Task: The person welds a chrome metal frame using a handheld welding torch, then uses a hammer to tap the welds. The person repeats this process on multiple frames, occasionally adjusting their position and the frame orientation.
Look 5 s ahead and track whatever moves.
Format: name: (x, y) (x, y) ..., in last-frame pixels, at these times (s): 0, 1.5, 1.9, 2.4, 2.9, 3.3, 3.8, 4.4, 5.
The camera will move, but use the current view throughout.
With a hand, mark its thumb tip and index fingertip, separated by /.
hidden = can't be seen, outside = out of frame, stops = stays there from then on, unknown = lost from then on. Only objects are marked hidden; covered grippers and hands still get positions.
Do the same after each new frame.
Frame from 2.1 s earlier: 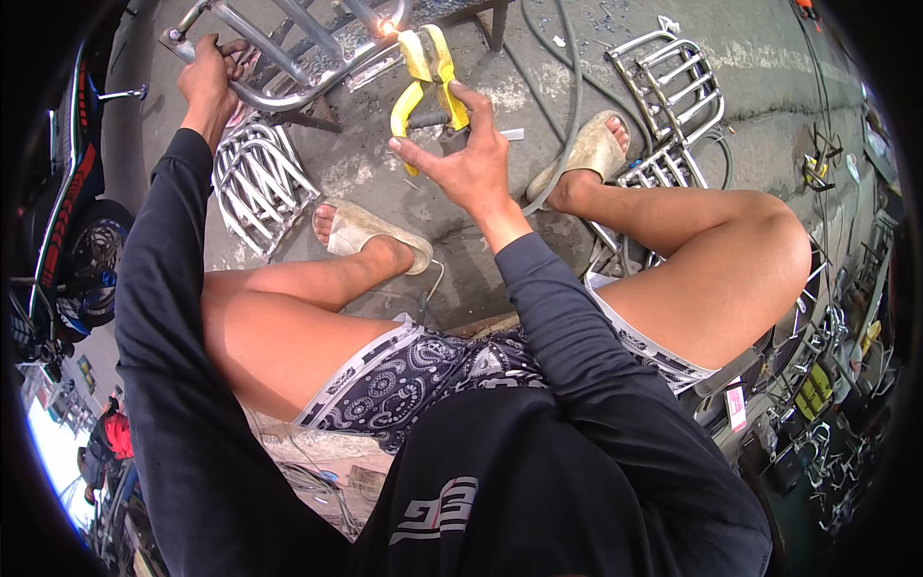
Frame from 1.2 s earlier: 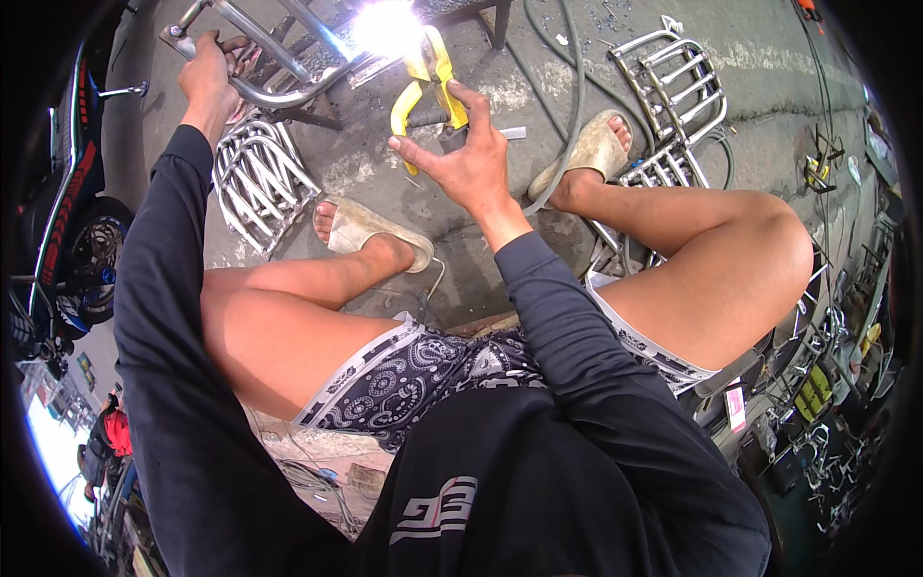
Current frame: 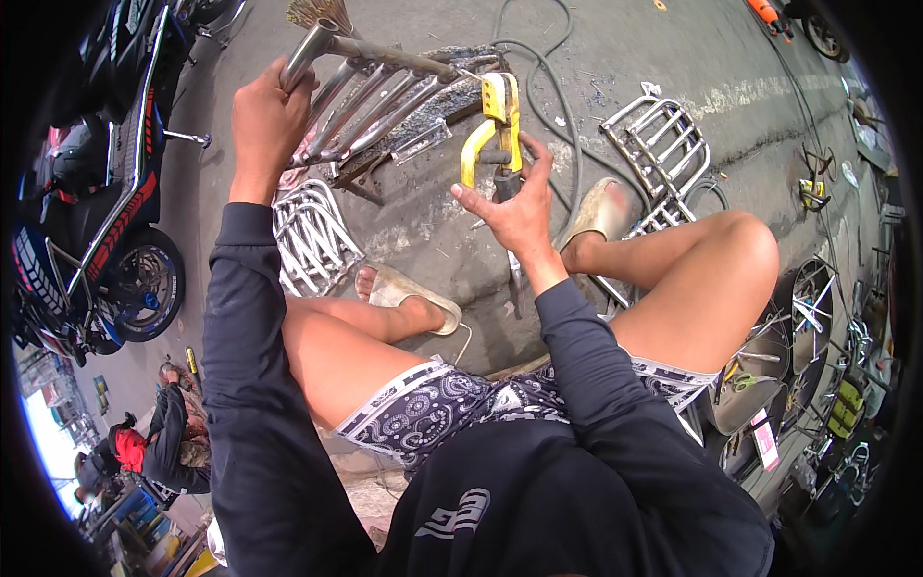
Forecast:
yellow welding electrode holder: (499, 137) (549, 151) (562, 124) (539, 138) (534, 137) (531, 140) (532, 138) (529, 142) (528, 144)
chrome tube rack frame: (372, 95) (381, 124) (384, 119) (373, 121) (372, 125) (371, 127) stops
left hand: (311, 68)/(304, 70) (303, 125)/(304, 128) (307, 125)/(311, 132) (309, 136)/(302, 145) (303, 145)/(302, 134) (304, 145)/(303, 133) (299, 146)/(299, 135) (294, 144)/(296, 136) (288, 146)/(287, 143)
right hand: (455, 191)/(521, 136) (497, 231)/(570, 156) (503, 207)/(586, 131) (496, 215)/(562, 149) (496, 214)/(557, 147) (497, 213)/(557, 148) (494, 215)/(554, 151) stops

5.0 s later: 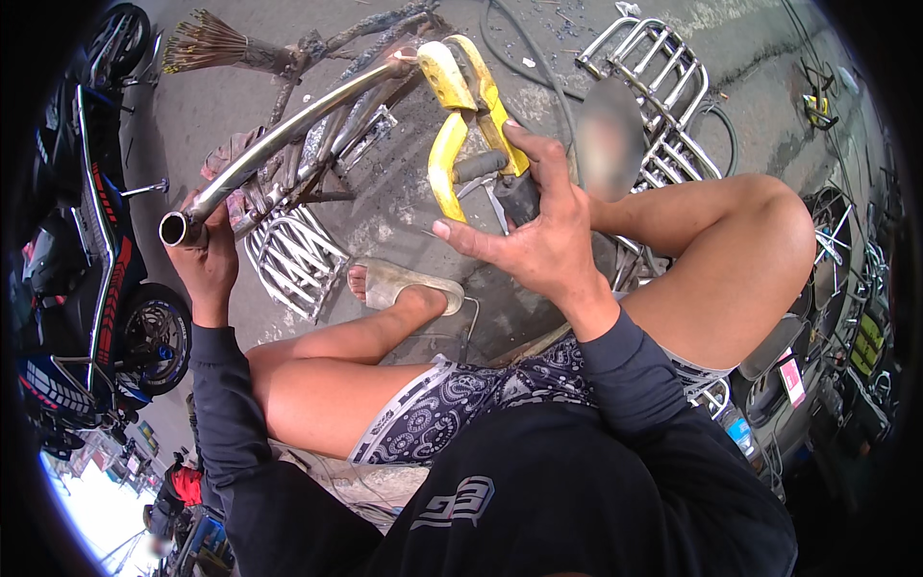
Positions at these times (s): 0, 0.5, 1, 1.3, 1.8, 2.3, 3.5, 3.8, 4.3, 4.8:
yellow welding electrode holder: (476, 127) (478, 124) (476, 127) (473, 127) (467, 124) (462, 125) (520, 110) (522, 99) (533, 92) (546, 101)
chrome tube rack frame: (293, 147) (291, 146) (290, 146) (289, 148) (286, 147) (284, 146) (282, 144) (287, 127) (307, 94) (330, 109)
left hand: (217, 202)/(217, 197) (212, 194)/(218, 208) (212, 196)/(215, 198) (212, 198)/(215, 194) (203, 193)/(213, 209) (201, 192)/(214, 200) (202, 190)/(211, 181) (213, 176)/(219, 166) (274, 164)/(266, 144) (425, 156)/(351, 107)
right hand: (446, 231)/(511, 131) (443, 232)/(508, 132) (444, 230)/(506, 130) (444, 231)/(507, 129) (436, 233)/(499, 131) (433, 231)/(494, 128) (466, 191)/(548, 105) (473, 182)/(547, 108) (491, 158)/(553, 101) (493, 174)/(560, 112)

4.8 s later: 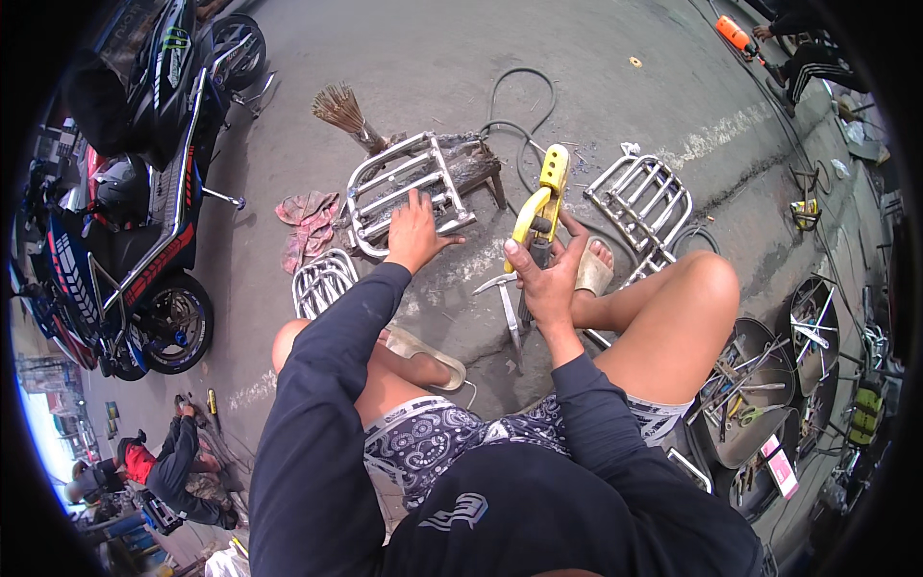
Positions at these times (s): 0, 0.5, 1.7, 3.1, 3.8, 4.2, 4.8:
yellow welding electrode holder: (544, 206) (539, 204) (545, 203) (485, 223) stops
chrome tube rack frame: (407, 193) (412, 199) (407, 202) (390, 212) stops
left hand: (463, 245)/(420, 197) (397, 164)/(391, 146) (388, 193)/(382, 176) (335, 215)/(330, 202) (332, 223)/(329, 208) (333, 218)/(329, 206) (333, 215)/(329, 199)
right hand: (506, 244)/(554, 217) (501, 241)/(552, 213) (508, 242)/(557, 213) (464, 279)/(506, 232) stops

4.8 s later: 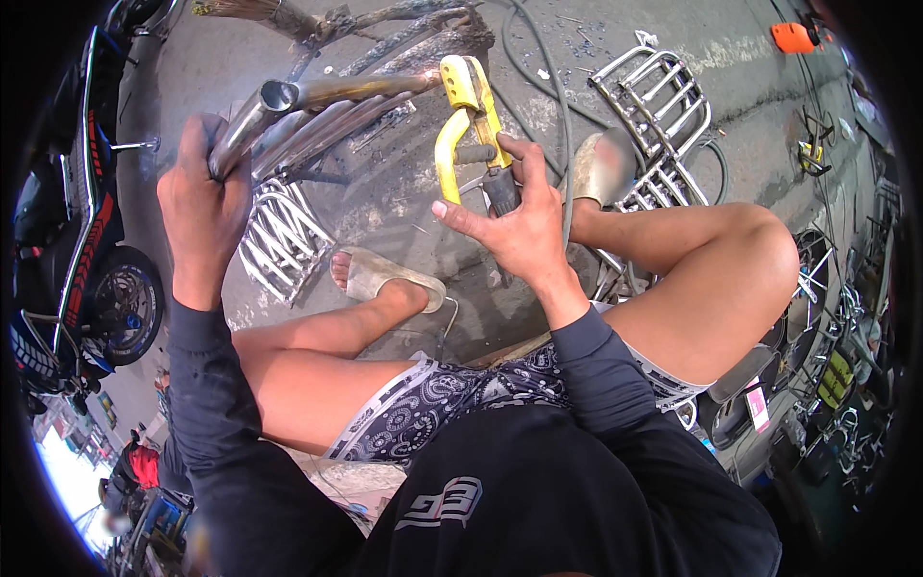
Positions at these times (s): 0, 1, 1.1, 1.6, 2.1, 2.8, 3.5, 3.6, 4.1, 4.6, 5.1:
yellow welding electrode holder: (469, 130) (465, 131) (464, 131) (464, 130) (459, 130) (456, 131) (440, 112) (438, 110) (436, 108) (436, 109) (448, 105)
chrome tube rack frame: (317, 121) (314, 118) (314, 118) (315, 112) (315, 111) (311, 107) (316, 95) stops
left hand: (233, 152)/(222, 131) (233, 144)/(221, 129) (234, 142)/(222, 127) (232, 126)/(224, 114) (234, 121)/(226, 112) (235, 126)/(227, 109) (235, 102)/(224, 95) (237, 103)/(225, 97) (237, 102)/(227, 93) (236, 102)/(226, 95) (236, 95)/(223, 88)
right hand: (442, 210)/(498, 139) (435, 208)/(493, 141) (434, 208)/(492, 141) (433, 207)/(493, 140) (431, 202)/(491, 136) (431, 199)/(492, 138) (406, 181)/(472, 137) (403, 179)/(469, 135) (401, 175)/(468, 133) (398, 173)/(468, 133) (408, 168)/(472, 132)

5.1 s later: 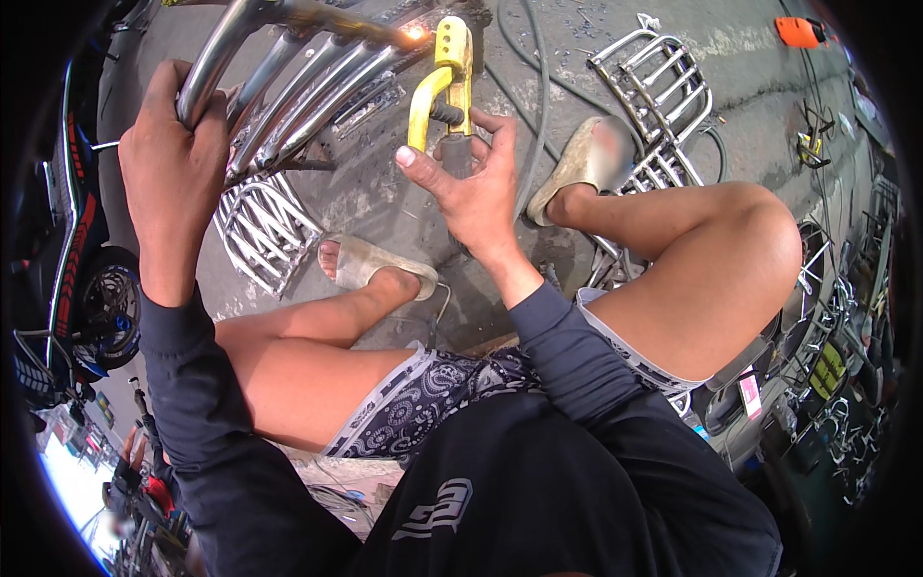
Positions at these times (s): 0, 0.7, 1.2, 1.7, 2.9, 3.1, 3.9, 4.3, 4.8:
yellow welding electrode holder: (447, 94) (432, 95) (432, 96) (458, 90) (607, 21) (578, 59) (526, 63) stops
chrome tube rack frame: (300, 82) (297, 82) (294, 84) (296, 81) (265, 80) (259, 86) (205, 100) (203, 104) (201, 110)
left hand: (210, 88)/(196, 81) (211, 87)/(195, 82) (211, 93)/(199, 91) (203, 96)/(193, 92) (230, 92)/(169, 84) (229, 92)/(169, 96) (156, 175)/(95, 226) (162, 157)/(100, 198) (157, 149)/(102, 185)
right hand: (400, 157)/(468, 117) (387, 161)/(453, 120) (384, 159)/(451, 120) (420, 145)/(469, 114) (569, 12)/(585, 18) (554, 46)/(558, 53) (478, 204)/(494, 196) (493, 204)/(497, 195) (496, 201)/(498, 194)

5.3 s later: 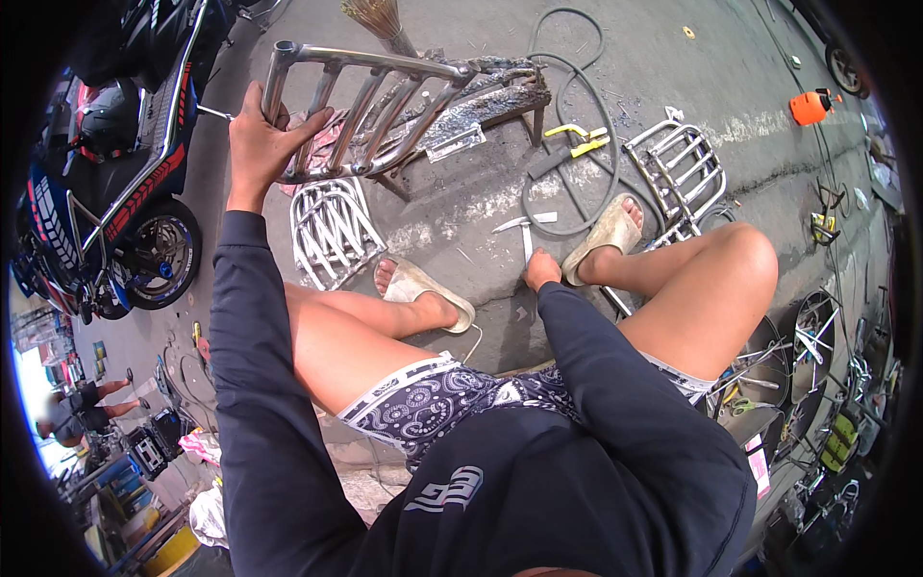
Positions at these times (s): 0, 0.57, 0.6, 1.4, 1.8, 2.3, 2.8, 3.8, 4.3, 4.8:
chrome tube rack frame: (361, 110) (367, 111) (366, 112) (293, 153) (269, 218) (297, 242) (329, 232) (326, 218) (321, 229) (321, 229)
left hand: (326, 109)/(275, 115) (333, 110)/(290, 105) (331, 110)/(288, 106) (271, 156)/(250, 160) (246, 227)/(241, 217) (293, 294)/(306, 275) (323, 257)/(318, 247) (317, 221)/(310, 223) (361, 220)/(382, 213) (384, 28)/(367, 35)
right hand: (532, 267)/(538, 257) (524, 270)/(533, 255) (526, 269)/(533, 255) (530, 264)/(536, 253) (526, 262)/(536, 255) (534, 267)/(544, 257) (543, 277)/(553, 271) (541, 260)/(549, 259) (642, 73)/(646, 75) (595, 131)/(603, 128)

